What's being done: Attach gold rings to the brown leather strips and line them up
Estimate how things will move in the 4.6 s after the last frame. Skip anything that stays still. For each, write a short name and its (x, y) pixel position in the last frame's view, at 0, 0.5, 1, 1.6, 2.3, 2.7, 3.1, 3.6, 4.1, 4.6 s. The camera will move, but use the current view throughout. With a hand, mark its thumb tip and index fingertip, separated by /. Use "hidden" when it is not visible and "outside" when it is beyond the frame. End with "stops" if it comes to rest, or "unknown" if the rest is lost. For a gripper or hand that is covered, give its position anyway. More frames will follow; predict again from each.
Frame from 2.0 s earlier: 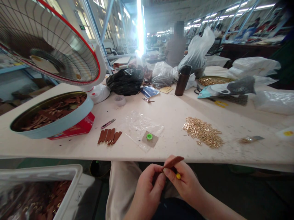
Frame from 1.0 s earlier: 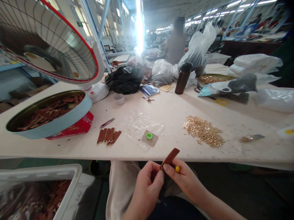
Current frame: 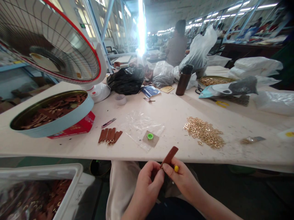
yellow-handled awl: (176, 169) (175, 165) (172, 158) (165, 161) (166, 137) (158, 129) (158, 129) (177, 135) (182, 147) (186, 154)
brown leather strip: (170, 156) (167, 156) (161, 152) (160, 152) (141, 144) (138, 141) (140, 141) (147, 139) (155, 142) (160, 147)
left hand: (163, 170)/(162, 175) (162, 167)/(159, 172) (157, 164)/(155, 168) (154, 162)/(153, 169) (138, 151)/(139, 159) (135, 148)/(136, 155) (138, 148)/(139, 154) (144, 149)/(145, 155) (153, 153)/(153, 161) (156, 156)/(156, 164)
right hand: (163, 165)/(160, 167) (162, 161)/(161, 166) (160, 155)/(161, 162) (153, 159)/(154, 163) (163, 128)/(161, 139) (152, 124)/(153, 132) (153, 124)/(154, 132) (182, 121)/(177, 135) (187, 133)/(181, 149) (175, 146)/(171, 153)

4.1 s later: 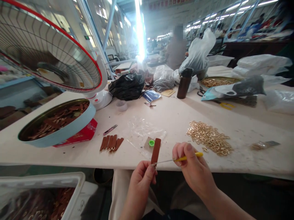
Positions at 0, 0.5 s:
yellow-handled awl: (183, 159) (188, 166)
brown leather strip: (156, 152) (161, 157)
right hand: (187, 144)/(182, 161) (176, 158)/(172, 164)

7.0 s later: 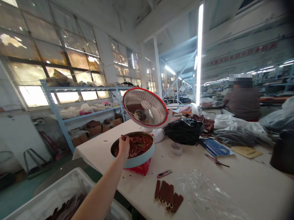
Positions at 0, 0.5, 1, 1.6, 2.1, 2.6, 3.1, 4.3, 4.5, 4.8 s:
bunch of brown leather strips: hidden (148, 189) outside outside outside outside outside outside outside outside

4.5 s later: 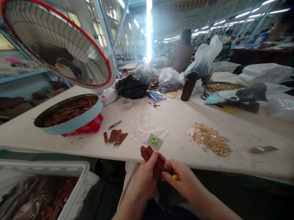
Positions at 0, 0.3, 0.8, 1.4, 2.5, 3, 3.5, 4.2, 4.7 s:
yellow-handled awl: (175, 177) (174, 175) (203, 157) (208, 155) (185, 177) (186, 173) (184, 173) (187, 187) (188, 182)
bunch of brown leather strips: (153, 159) (151, 159) (152, 155) (155, 157) (157, 162) (158, 160) (157, 162) (158, 163) (163, 172)
left hand: (155, 151)/(160, 157) (157, 154)/(158, 160) (164, 155)/(162, 159) (168, 157)/(164, 159) (172, 166)/(169, 169) (170, 164)/(166, 168) (169, 167)/(165, 167) (169, 173)/(166, 181) (172, 178)/(174, 171)
right hand: (165, 173)/(165, 172) (168, 167)/(167, 171) (199, 154)/(196, 154) (200, 152)/(198, 154) (174, 170)/(176, 178) (174, 167)/(177, 177) (170, 168)/(174, 177) (174, 178)/(170, 180) (173, 175)/(174, 177)

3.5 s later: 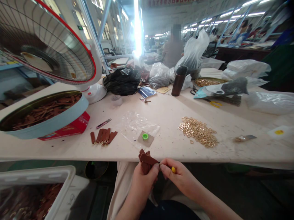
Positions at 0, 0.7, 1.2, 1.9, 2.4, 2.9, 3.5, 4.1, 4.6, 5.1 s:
yellow-handled awl: (174, 170) (177, 184) (177, 178) (172, 177) (171, 164) (171, 136) (155, 127) (169, 135) (188, 150) (168, 157)
bunch of brown leather strips: (147, 161) (148, 161) (153, 170) (150, 168) (151, 162) (137, 148) (127, 144) (138, 145) (141, 151) (142, 156)
small gold ring: (159, 163) hidden hidden hidden hidden hidden hidden (146, 146) hidden hidden
left hand: (158, 165)/(156, 164) (159, 171)/(156, 180) (162, 176)/(164, 169) (161, 174)/(160, 164) (160, 167)/(157, 163) (144, 150)/(140, 154) (133, 145)/(133, 145) (145, 146)/(145, 147) (150, 157)/(145, 160) (153, 160)/(149, 156)
right hand: (160, 166)/(164, 175) (164, 176)/(160, 178) (163, 173)/(164, 175) (160, 170)/(158, 172) (157, 162)/(155, 164) (169, 126)/(164, 137) (148, 122)/(148, 130) (172, 123)/(166, 135) (174, 141)/(168, 146) (153, 155)/(154, 161)

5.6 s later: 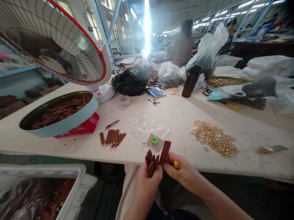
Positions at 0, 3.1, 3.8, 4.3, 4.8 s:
yellow-handled awl: (176, 164) outside (212, 155) (209, 157) (195, 184)
bunch of brown leather strips: (153, 161) (143, 164) (158, 157) (160, 163) (161, 164)
left hand: (164, 166)/(159, 159) (148, 158)/(148, 161) (167, 157)/(163, 166) (173, 164)/(167, 169) (172, 169)/(166, 170)
right hand: (160, 166)/(159, 167) (197, 203)/(189, 194) (209, 153)/(205, 152) (205, 155)/(203, 155) (180, 181)/(184, 187)

